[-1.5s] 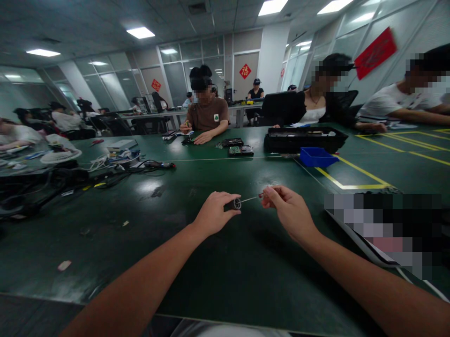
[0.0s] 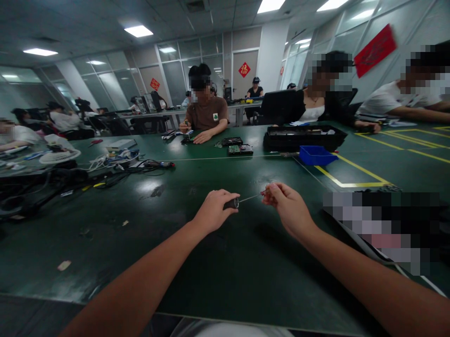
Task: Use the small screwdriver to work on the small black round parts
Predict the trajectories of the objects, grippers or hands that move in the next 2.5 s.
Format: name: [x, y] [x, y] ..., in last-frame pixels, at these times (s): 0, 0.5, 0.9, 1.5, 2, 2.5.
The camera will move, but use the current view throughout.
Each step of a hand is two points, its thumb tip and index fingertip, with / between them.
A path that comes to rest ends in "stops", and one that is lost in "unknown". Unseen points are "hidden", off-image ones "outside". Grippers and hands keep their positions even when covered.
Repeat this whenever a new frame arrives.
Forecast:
right hand: [268, 184]/[265, 189] [262, 193]/[258, 195] [265, 191]/[261, 194] [265, 191]/[261, 195] [263, 192]/[260, 196] [269, 188]/[265, 191]

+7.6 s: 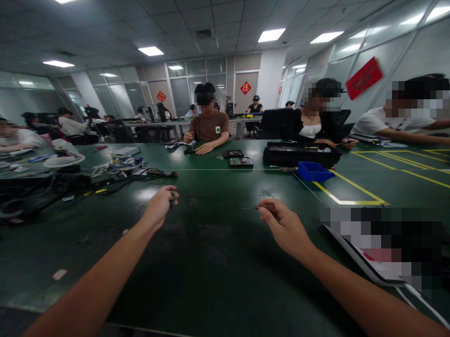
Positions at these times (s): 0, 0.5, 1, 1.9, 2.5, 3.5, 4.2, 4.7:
small screwdriver: [256, 208] [256, 221] [257, 209] [259, 210] [260, 213] [260, 209] [258, 213] [259, 214]
small black round part: [172, 198] [202, 205] [233, 214] stops
left hand: [173, 197]/[177, 189] [233, 217]/[241, 221] [238, 219]/[242, 211] [241, 221]/[242, 211] stops
right hand: [260, 209]/[257, 205] [258, 212]/[256, 217] [265, 205]/[261, 204] [265, 208]/[262, 206] [268, 205]/[260, 211] [268, 200]/[264, 205] [264, 209]/[258, 203] [267, 205]/[259, 209]

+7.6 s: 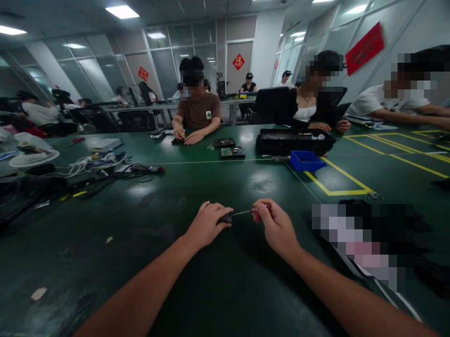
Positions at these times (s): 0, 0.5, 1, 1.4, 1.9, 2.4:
small black round part: [226, 219] [228, 218] [229, 217] [231, 216] [215, 204] [224, 218]
left hand: [230, 224]/[234, 211] [231, 225]/[235, 211] [232, 225]/[236, 210] [234, 224]/[237, 209] [220, 209]/[221, 199] [231, 220]/[233, 218]

